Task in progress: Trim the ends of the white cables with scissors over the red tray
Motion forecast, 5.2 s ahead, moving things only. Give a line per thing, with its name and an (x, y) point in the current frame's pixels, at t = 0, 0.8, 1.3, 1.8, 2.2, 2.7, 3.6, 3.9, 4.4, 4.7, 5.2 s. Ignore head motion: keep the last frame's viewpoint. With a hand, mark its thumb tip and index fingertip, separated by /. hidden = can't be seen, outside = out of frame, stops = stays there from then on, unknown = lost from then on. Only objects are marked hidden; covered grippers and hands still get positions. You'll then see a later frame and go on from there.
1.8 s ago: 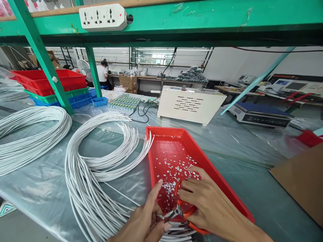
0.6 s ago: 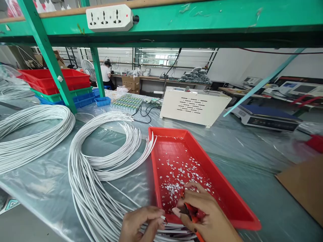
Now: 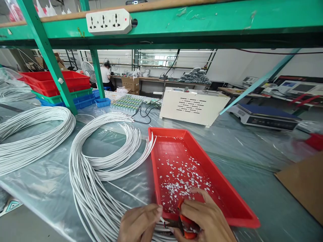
orange-handled scissors: (185, 225) (183, 226) (184, 224) (185, 225) (184, 225) (184, 225) (191, 226) (185, 206) (198, 201) (187, 214) (196, 200)
single white cable: (161, 219) (161, 220) (161, 219) (163, 220) (163, 220) (162, 219) (166, 220) (165, 218) (161, 208) (163, 209) (166, 195)
left hand: (156, 218)/(165, 213) (156, 221)/(165, 211) (157, 221)/(166, 212) (156, 220)/(165, 212) (157, 222)/(165, 213) (158, 219)/(165, 212) (162, 224)/(170, 223) (164, 220)/(174, 227) (161, 208)/(167, 219) (163, 208)/(171, 223) (164, 199)/(170, 200)
right hand: (176, 220)/(186, 229) (179, 217)/(183, 228) (181, 216)/(187, 228) (169, 224)/(187, 225) (169, 225)/(186, 232) (171, 221)/(185, 229) (170, 220)/(170, 220) (168, 208)/(171, 222) (174, 192)/(173, 195) (165, 210)/(165, 211) (176, 190)/(173, 191)

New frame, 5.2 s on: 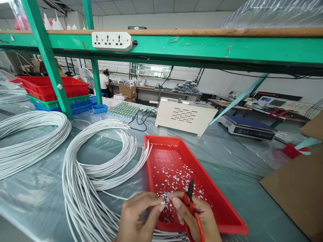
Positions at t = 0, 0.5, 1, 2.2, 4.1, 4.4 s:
orange-handled scissors: (191, 207) (189, 222) (192, 216) (215, 201) (214, 213) (224, 230)
single white cable: (163, 203) (168, 209) (170, 203) (152, 167) hidden hidden
left hand: (161, 206)/(166, 207) (162, 207)/(168, 213) (170, 201)/(175, 217) (153, 167)/(156, 167) unknown
right hand: (172, 198)/(169, 199) (169, 211)/(168, 210) (176, 204)/(175, 207) (196, 191)/(198, 186) (193, 198)/(197, 201) (195, 215)/(204, 219)

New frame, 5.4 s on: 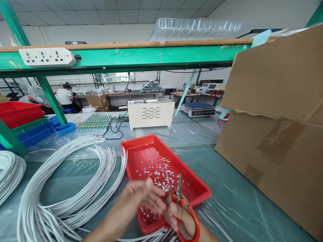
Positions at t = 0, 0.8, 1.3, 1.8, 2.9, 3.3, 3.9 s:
orange-handled scissors: (181, 204) (175, 205) (174, 208) (173, 208) stops
bunch of white cables: (107, 195) (106, 185) (107, 182) (114, 210) (94, 200) stops
left hand: (152, 179)/(164, 194) (118, 182)/(117, 173) (110, 187)/(116, 180) (115, 228)/(125, 193) (72, 239)/outside (71, 238)/outside (131, 187)/(141, 186)
right hand: (169, 205)/(171, 219) (161, 205)/(168, 218) (158, 209)/(167, 221) (158, 211)/(169, 225) unknown

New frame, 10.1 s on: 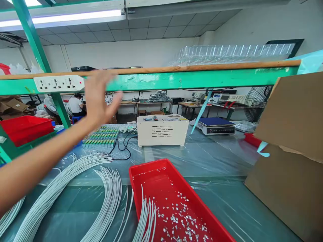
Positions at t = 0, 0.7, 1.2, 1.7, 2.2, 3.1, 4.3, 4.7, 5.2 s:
single white cable: hidden (143, 205) (172, 239) outside outside outside outside outside outside
left hand: (120, 97)/(116, 80) (156, 230)/(160, 229) (177, 239)/(183, 235) outside outside outside outside outside outside

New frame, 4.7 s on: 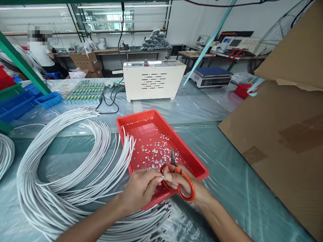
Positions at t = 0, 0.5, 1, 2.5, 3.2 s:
single white cable: (163, 177) (160, 175) (162, 175) (157, 167) (162, 174)
left hand: (159, 179)/(163, 184) (154, 178)/(161, 177) (157, 175)/(165, 174) (160, 168)/(163, 172) (165, 177)/(164, 181)
right hand: (165, 176)/(168, 183) (163, 175)/(167, 181) (164, 174)/(167, 178) (166, 166)/(164, 166) (168, 166)/(161, 172)

